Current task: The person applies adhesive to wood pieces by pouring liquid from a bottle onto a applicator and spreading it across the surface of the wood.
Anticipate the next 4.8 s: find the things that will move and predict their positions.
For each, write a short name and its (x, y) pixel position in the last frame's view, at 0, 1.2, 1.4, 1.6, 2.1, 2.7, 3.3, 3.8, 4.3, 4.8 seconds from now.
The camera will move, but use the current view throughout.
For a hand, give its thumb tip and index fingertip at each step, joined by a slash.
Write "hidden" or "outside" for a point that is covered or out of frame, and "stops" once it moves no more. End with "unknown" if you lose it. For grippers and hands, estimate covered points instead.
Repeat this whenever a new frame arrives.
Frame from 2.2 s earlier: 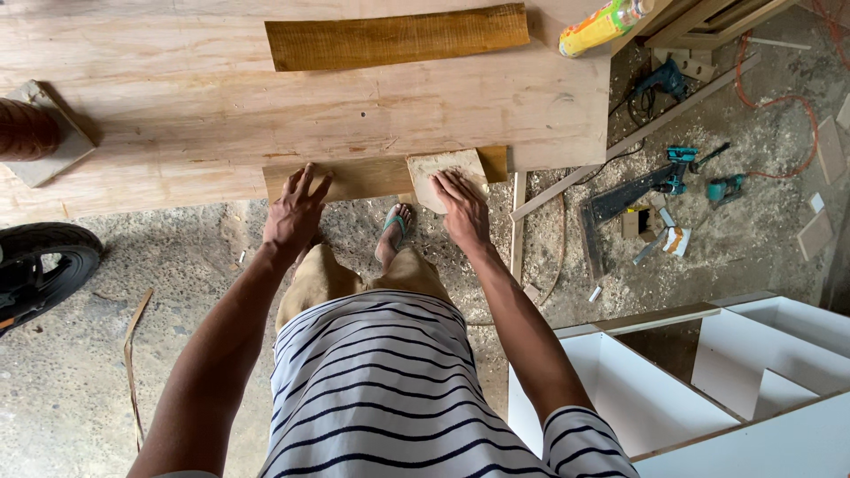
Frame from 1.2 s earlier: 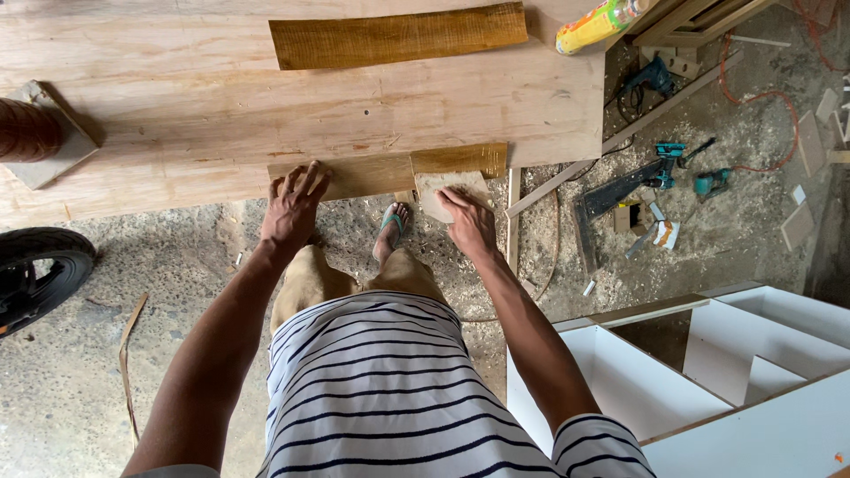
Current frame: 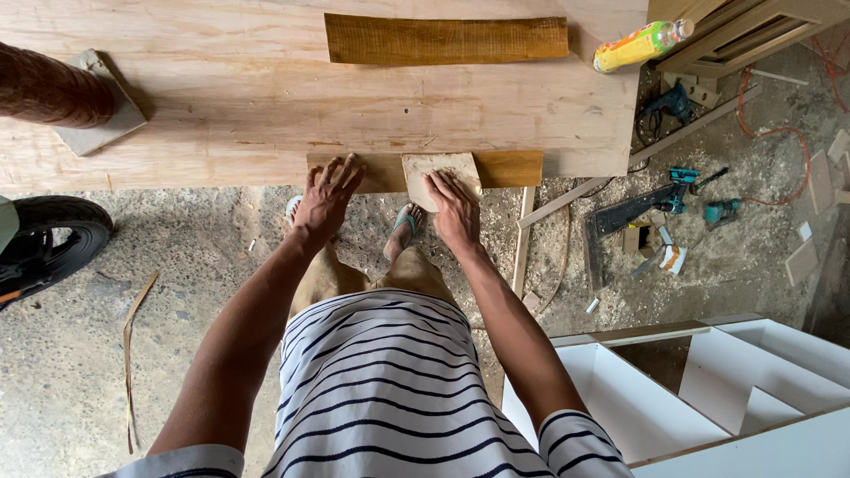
flat pale glue spreader card: (441, 179) (398, 177) (398, 181) (399, 182) (399, 178) (405, 187) (405, 205) (377, 186) (372, 174) (378, 202)
left hand: (332, 204)/(363, 170) (334, 201)/(342, 175) (333, 200)/(341, 175) (333, 200)/(342, 175) (333, 201)/(339, 175) (332, 198)/(338, 172) (308, 216)/(317, 181) (301, 215)/(316, 180) stops
right hand: (447, 204)/(429, 179) (402, 197)/(385, 179) (405, 202)/(385, 182) (405, 204)/(385, 183) (402, 201)/(384, 180) (414, 212)/(395, 191) (417, 234)/(397, 209) (384, 213)/(364, 189) (376, 200)/(357, 175) (389, 228)/(367, 203)

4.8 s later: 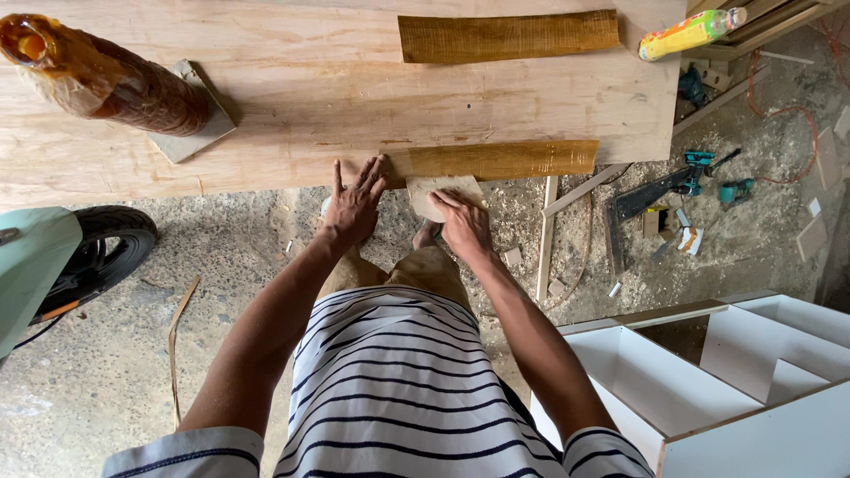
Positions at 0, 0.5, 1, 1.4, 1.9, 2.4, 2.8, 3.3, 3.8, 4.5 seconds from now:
flat pale glue spreader card: (445, 197) (424, 169) (428, 177) (430, 174) (421, 204) (416, 163) (416, 160) (398, 164) (433, 181) (464, 188)
left hand: (373, 213)/(386, 178) (373, 214)/(383, 180) (370, 213)/(384, 179) (365, 213)/(383, 180) (365, 211)/(384, 180) (368, 215)/(383, 180) (381, 205)/(378, 190) (388, 194)/(390, 193) (385, 189)/(388, 191) (396, 188)/(395, 197)
right hand: (456, 220)/(435, 198) (428, 192)/(409, 170) (431, 196)/(415, 176) (431, 199)/(417, 179) (440, 218)/(432, 211) (428, 179)/(433, 185) (425, 176)/(432, 181) (415, 177)/(417, 179) (443, 206)/(423, 183) (472, 210)/(454, 186)

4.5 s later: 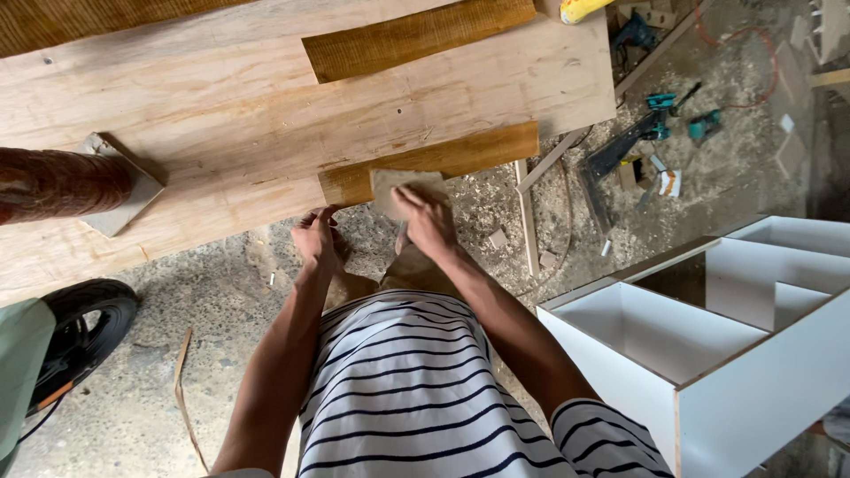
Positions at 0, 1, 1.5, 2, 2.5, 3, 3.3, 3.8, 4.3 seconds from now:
flat pale glue spreader card: (405, 193) (565, 180) (524, 183) (515, 194) (506, 184) (514, 190) (506, 196) (522, 207) (551, 252)
short brown veneer strip: (430, 161) (441, 154) (408, 104) (398, 106) (397, 103) (395, 107) (396, 103) (388, 119) (425, 136)
left hand: (335, 209)/(336, 218) (317, 150)/(322, 155) (260, 83)/(274, 82) (259, 78)/(272, 85) (258, 81)/(267, 83) (255, 84)/(262, 87) (255, 84)/(264, 87) (252, 112)/(263, 114) (298, 205)/(296, 200)
right hand: (419, 212)/(395, 193) (575, 194)/(559, 178) (532, 196)/(512, 187) (530, 207)/(505, 199) (514, 199)/(495, 187) (522, 207)/(505, 189) (516, 207)/(498, 192) (528, 220)/(516, 207) (557, 252)/(558, 252)

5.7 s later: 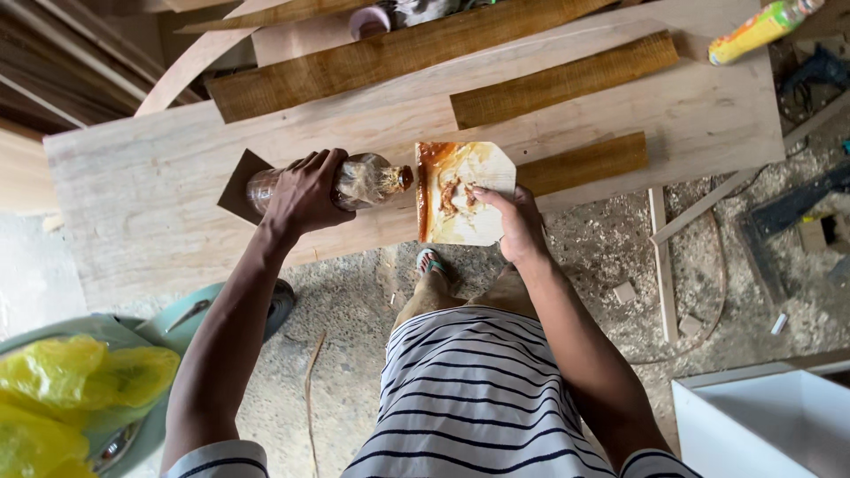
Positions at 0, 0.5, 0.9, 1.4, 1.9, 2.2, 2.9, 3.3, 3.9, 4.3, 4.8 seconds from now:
flat pale glue spreader card: (464, 193) (463, 197) (463, 196) (468, 180) (472, 184) (506, 195) (489, 223) (461, 203) (455, 197) (438, 193) (444, 208)
short brown veneer strip: (545, 174) (545, 174) (545, 174) (545, 174) (545, 174) (545, 174) (545, 174) (531, 180) (527, 179) stops
brown glue bottle with square base: (325, 185) (316, 171) (319, 170) (354, 173) (345, 135) (302, 140) stops
left hand: (356, 215)/(343, 163) (349, 200)/(352, 155) (350, 198)/(352, 154) (385, 200)/(364, 150) (371, 154)/(339, 113) (335, 142)/(268, 114) (392, 216)/(373, 202) (436, 217)/(437, 208) (436, 221)/(438, 200) stops
right hand: (473, 190)/(478, 189) (471, 193)/(478, 193) (470, 192)/(478, 191) (469, 179)/(483, 189) (485, 198)/(485, 193) (511, 213)/(513, 205) (492, 225)/(500, 241) (469, 220)/(482, 229) (467, 212)/(478, 215) (450, 204)/(462, 204) (466, 219)/(472, 229)

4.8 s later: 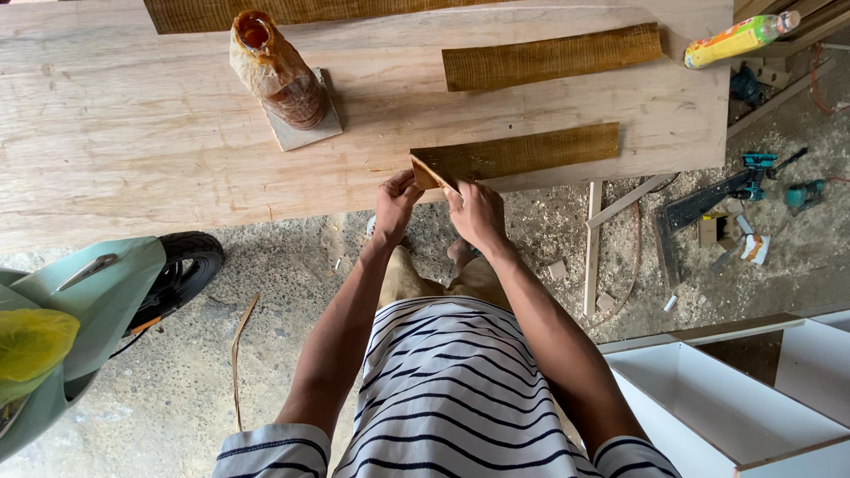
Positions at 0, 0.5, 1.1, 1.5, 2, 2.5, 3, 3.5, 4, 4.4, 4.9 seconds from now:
flat pale glue spreader card: (433, 175) (434, 193) (448, 190) (444, 196) (424, 213) (474, 178) (490, 188) (326, 40) (245, 24) (260, 35) (260, 35)
brown glue bottle with square base: (278, 74) (278, 74) (278, 74) (278, 74) (278, 74) (278, 74) (278, 74) (278, 74) (265, 113) (318, 85) (318, 85)
left hand: (423, 183)/(425, 165) (399, 156)/(409, 159) (413, 148)/(416, 156) (413, 147)/(410, 158) (412, 147)/(409, 157) (425, 143)/(420, 155) (404, 135)/(410, 152) (314, 126)/(249, 115) (338, 98)/(288, 53) (351, 156)/(300, 138) (402, 175)/(402, 174)
right hand: (456, 190)/(459, 200) (450, 213)/(442, 206) (466, 214)/(456, 214) (468, 217)/(460, 222) (453, 226)/(450, 231) (488, 199)/(488, 203) (502, 197)/(500, 192) (372, 74)/(330, 34) (321, 135)/(256, 62) (519, 217)/(526, 196) (607, 164)/(616, 116)

